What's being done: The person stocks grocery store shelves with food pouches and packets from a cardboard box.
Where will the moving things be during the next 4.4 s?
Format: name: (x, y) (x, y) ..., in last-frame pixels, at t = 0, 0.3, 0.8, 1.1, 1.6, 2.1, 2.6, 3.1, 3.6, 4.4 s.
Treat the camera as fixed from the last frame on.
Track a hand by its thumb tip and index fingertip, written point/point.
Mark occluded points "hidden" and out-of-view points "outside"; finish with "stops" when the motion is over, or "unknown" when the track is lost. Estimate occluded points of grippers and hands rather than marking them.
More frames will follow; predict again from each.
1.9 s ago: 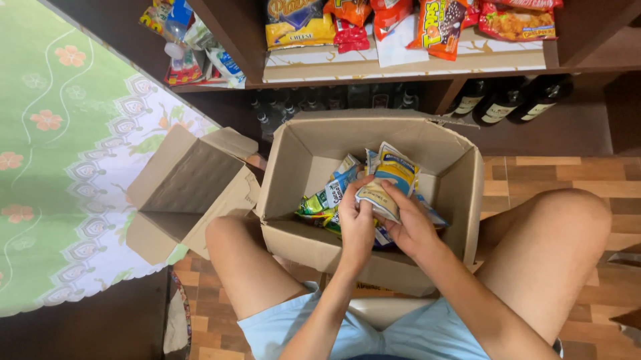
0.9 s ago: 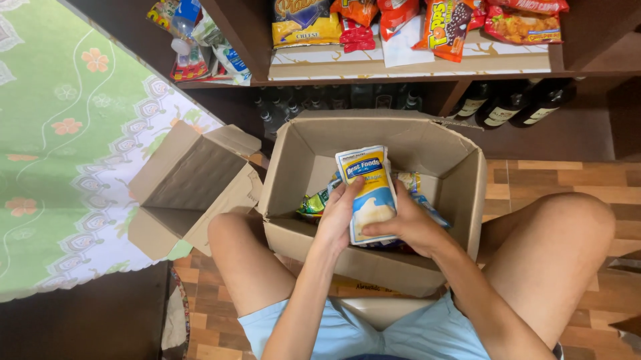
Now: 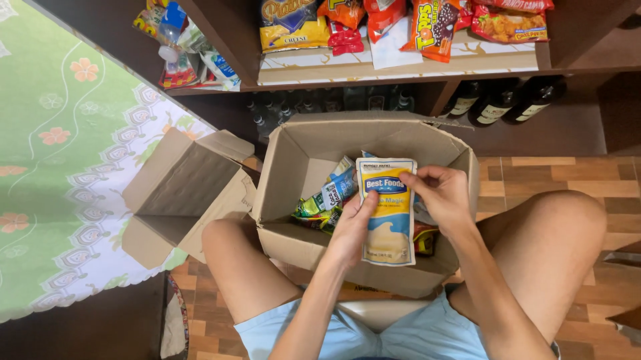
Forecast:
Best Foods mayonnaise pouches: (387, 211) (388, 212) (390, 213) (380, 200) (374, 210) (397, 216) (398, 218) (398, 229) (365, 211) (463, 124)
left hand: (372, 192)/(390, 187) (367, 190)/(389, 189) (370, 195)/(393, 199) (357, 188)/(380, 185) (378, 202)/(380, 191) (406, 237)/(407, 220) (410, 265)/(403, 222) (409, 279)/(402, 231) (383, 260)/(365, 202) (453, 192)/(450, 110)
right hand: (403, 175)/(405, 178) (407, 176)/(406, 178) (412, 175)/(406, 174) (386, 223)/(384, 187) (385, 217)/(379, 191) (406, 182)/(399, 183) (402, 180)/(396, 165) (392, 184)/(412, 151) (383, 213)/(374, 198) (459, 191)/(478, 121)

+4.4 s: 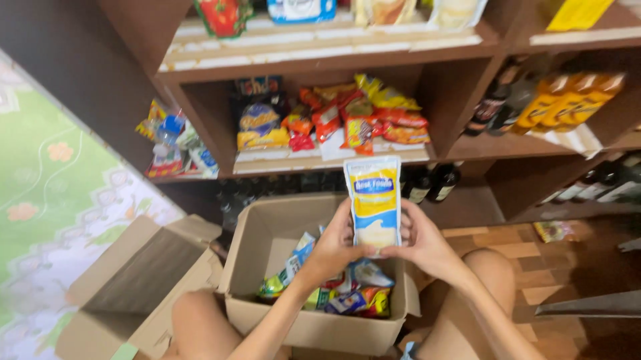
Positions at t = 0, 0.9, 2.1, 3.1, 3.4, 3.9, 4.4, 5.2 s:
Best Foods mayonnaise pouches: (375, 205) outside outside hidden hidden hidden hidden hidden
Best Foods mayonnaise pouches: (320, 247) (320, 247) (320, 247) (320, 247) (320, 247) (344, 244) (325, 251) (325, 251)
left hand: (377, 252)/(365, 196) (461, 20)/outside (457, 24)/outside (336, 240)/(338, 236) (319, 274)/(318, 251) (338, 278)/(333, 271) (324, 292)/(299, 283) (304, 289)/(306, 263)
right hand: (383, 252)/(386, 202) (468, 18)/outside (471, 18)/outside (339, 244)/(336, 223) (366, 305)/(363, 288) (363, 259)/(368, 241) (349, 299)/(344, 282) (334, 270)/(330, 281)

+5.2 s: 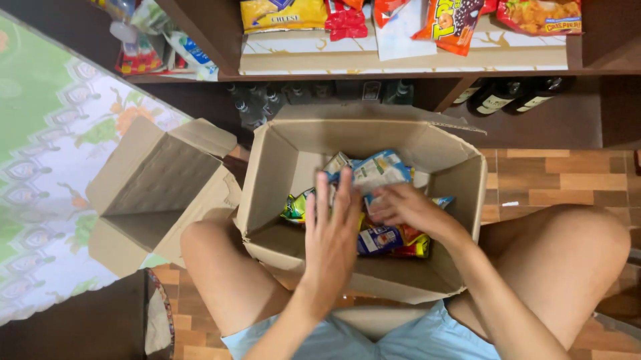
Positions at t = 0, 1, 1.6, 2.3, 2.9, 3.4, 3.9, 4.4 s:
Best Foods mayonnaise pouches: (380, 172) (380, 172) (380, 172) (382, 202) (406, 203) (373, 199) (361, 200) (340, 199)
left hand: (346, 222)/(352, 190) (378, 268)/(381, 225) (378, 231)/(374, 196) (361, 178)/(360, 173) (305, 180)/(309, 171) (381, 170)/(359, 176) (330, 163)/(340, 163) (325, 157)/(326, 160)
right hand: (383, 195)/(374, 204) (384, 220)/(378, 204) (389, 186)/(384, 174) (387, 202)/(383, 186) (414, 196)/(405, 190) (355, 219)/(363, 169) (353, 220)/(351, 204) (345, 239)/(339, 215)

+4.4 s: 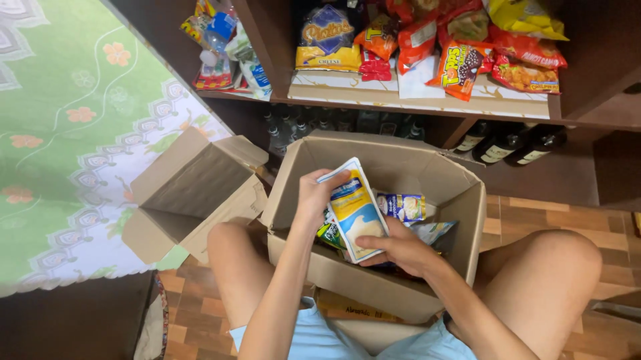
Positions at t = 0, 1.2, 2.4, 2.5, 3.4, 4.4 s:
Best Foods mayonnaise pouches: (356, 210) (362, 214) (358, 222) (359, 222) (389, 251) (407, 213)
left hand: (346, 172)/(346, 176) (359, 205)/(370, 209) (345, 199)/(355, 196) (347, 199)/(355, 195) (367, 214)/(388, 222) (433, 231)/(402, 189)
right hand: (358, 241)/(353, 224) (373, 245)/(359, 229) (357, 266)/(356, 244) (357, 264)/(355, 242) (401, 196)/(388, 204) (445, 193)/(403, 189)

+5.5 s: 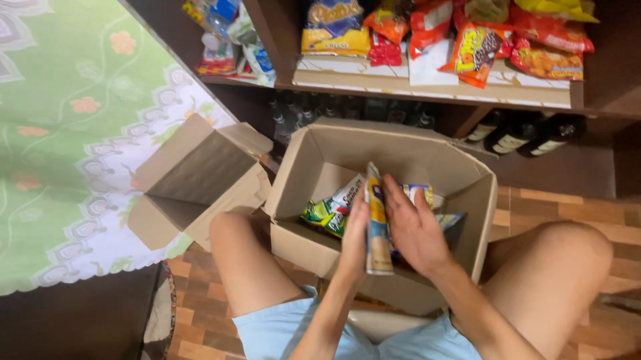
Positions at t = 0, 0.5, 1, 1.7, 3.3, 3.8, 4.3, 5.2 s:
Best Foods mayonnaise pouches: (378, 220) (376, 219) (364, 217) (379, 226) outside (521, 231) (601, 56) outside
left hand: (371, 206)/(370, 182) (354, 201)/(376, 189) (347, 201)/(367, 191) (361, 199)/(369, 183) outside unknown
right hand: (422, 190)/(389, 174) (384, 207)/(391, 177) (378, 205)/(387, 173) (410, 188)/(379, 186) (384, 327)/(406, 268) unknown

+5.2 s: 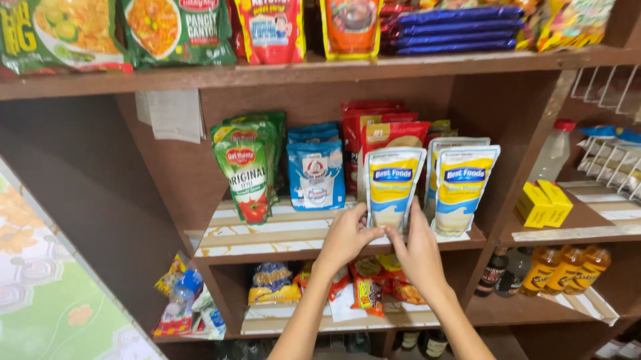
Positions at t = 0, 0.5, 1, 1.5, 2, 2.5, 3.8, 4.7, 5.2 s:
left hand: (386, 231)/(366, 222) (383, 224)/(364, 206) (385, 224)/(364, 213) (385, 228)/(365, 216) outside outside outside outside outside
right hand: (387, 228)/(412, 199) (391, 227)/(400, 213) (390, 225)/(401, 214) (396, 230)/(407, 220) outside/(362, 354) outside outside outside outside

